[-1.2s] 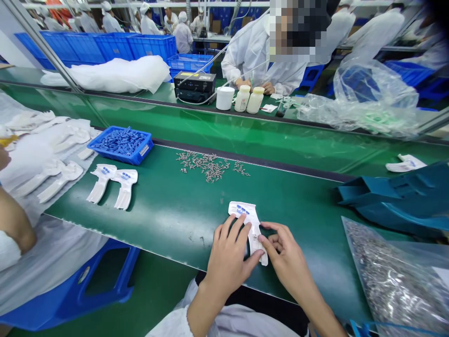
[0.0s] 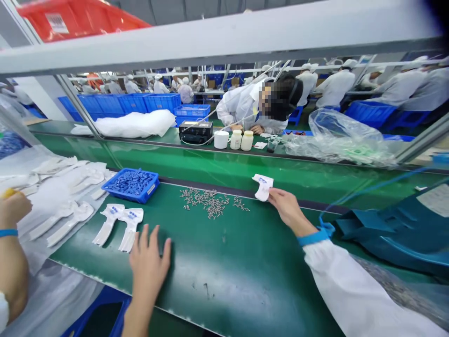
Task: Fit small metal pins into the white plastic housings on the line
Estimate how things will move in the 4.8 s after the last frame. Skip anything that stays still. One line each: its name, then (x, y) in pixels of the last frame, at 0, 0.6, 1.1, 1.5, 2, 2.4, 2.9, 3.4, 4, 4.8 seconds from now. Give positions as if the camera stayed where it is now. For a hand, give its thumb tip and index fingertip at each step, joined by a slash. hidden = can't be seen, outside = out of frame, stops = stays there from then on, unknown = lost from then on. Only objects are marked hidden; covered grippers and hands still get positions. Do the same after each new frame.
white plastic housing: (262, 187) (290, 194) stops
white plastic housing: (130, 227) (191, 251) (256, 257) (255, 256) (252, 258) stops
left hand: (168, 239)/(161, 228) (196, 278)/(200, 263) (255, 294)/(264, 291) (254, 290)/(259, 288) (260, 295)/(255, 271) (260, 295)/(254, 271) (261, 295)/(254, 270) (259, 294)/(253, 271) (252, 289)/(250, 271) (248, 288)/(250, 282)
right hand: (266, 190)/(264, 192) (252, 213)/(250, 217) (265, 284)/(267, 295) (257, 280)/(258, 287) (258, 273)/(256, 278) (261, 272)/(259, 280) (259, 270)/(257, 274) (250, 231)/(247, 230) (250, 239)/(247, 234) (250, 278)/(255, 289)

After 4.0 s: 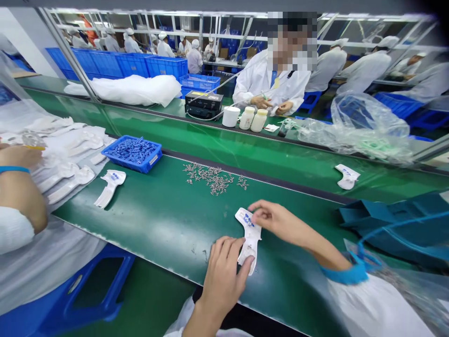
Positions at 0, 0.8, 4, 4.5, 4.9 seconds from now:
white plastic housing: (250, 235) (250, 235) (407, 178) stops
white plastic housing: (110, 187) (110, 187) hidden hidden (255, 220)
left hand: (248, 258)/(248, 243) (245, 258)/(248, 253) unknown
right hand: (250, 216)/(247, 211) (249, 249)/(251, 258) unknown

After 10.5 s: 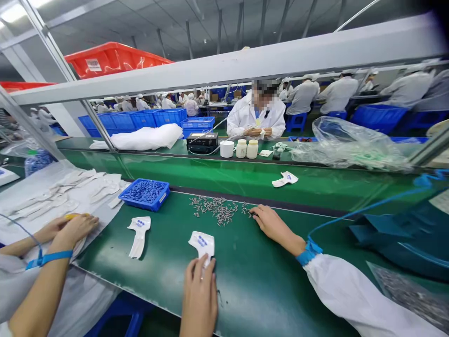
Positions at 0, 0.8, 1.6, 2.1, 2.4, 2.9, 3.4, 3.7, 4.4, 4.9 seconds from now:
white plastic housing: (203, 249) (259, 273) (256, 273) (254, 271) (253, 272) (255, 274) (256, 275) (255, 274) stops
left hand: (211, 275)/(217, 260) (258, 277)/(265, 277) (255, 277)/(259, 277) (269, 301)/(260, 270) stops
right hand: (254, 218)/(249, 216) (257, 267)/(257, 264) (255, 268)/(256, 273) (259, 281)/(262, 291) (260, 284)/(262, 290) (262, 270)/(262, 269) (262, 224)/(257, 223) (270, 267)/(267, 272) (264, 283)/(266, 292) (265, 283)/(267, 292)

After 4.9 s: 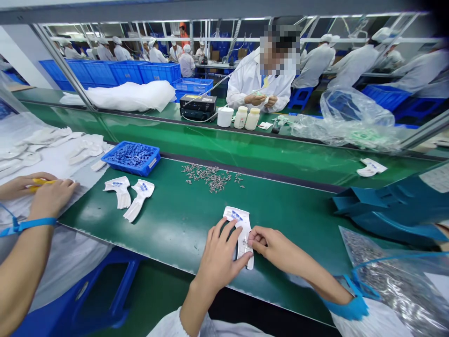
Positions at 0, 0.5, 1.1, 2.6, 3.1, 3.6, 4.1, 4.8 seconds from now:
white plastic housing: (241, 232) (241, 230) (238, 219) (405, 170) stops
left hand: (248, 254)/(244, 230) (245, 250)/(244, 227) (242, 246)/(241, 220) (240, 208)/(242, 208) (242, 206)/(246, 212) (243, 205)/(236, 216) (245, 205)/(244, 204) (249, 201)/(248, 213)
right hand: (249, 240)/(250, 247) (244, 235)/(248, 233) (239, 228)/(243, 233) (243, 204)/(242, 207) (245, 201)/(244, 204) (252, 201)/(248, 205) (248, 200)/(244, 205) (257, 204)/(248, 205)

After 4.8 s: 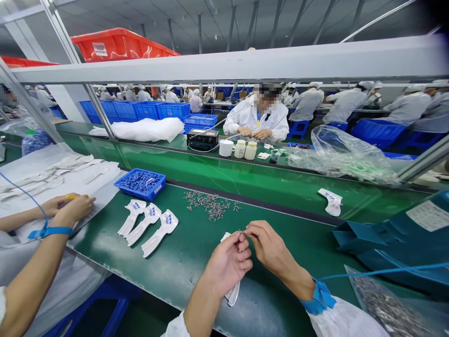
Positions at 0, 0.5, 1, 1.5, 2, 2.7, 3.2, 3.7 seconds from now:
white plastic housing: (232, 281) (232, 281) (238, 260) (237, 266) (245, 272) stops
left hand: (243, 231)/(243, 243) (224, 248)/(223, 252) (230, 268)/(236, 257) (233, 278)/(240, 263) (236, 290)/(245, 262) (249, 304)/(246, 262) stops
right hand: (252, 235)/(243, 235) (409, 200)/(406, 201) (353, 204)/(339, 200) (246, 210)/(241, 207) (254, 246)/(248, 247) (251, 278)/(249, 284) (254, 279)/(254, 289) (254, 280)/(252, 275)

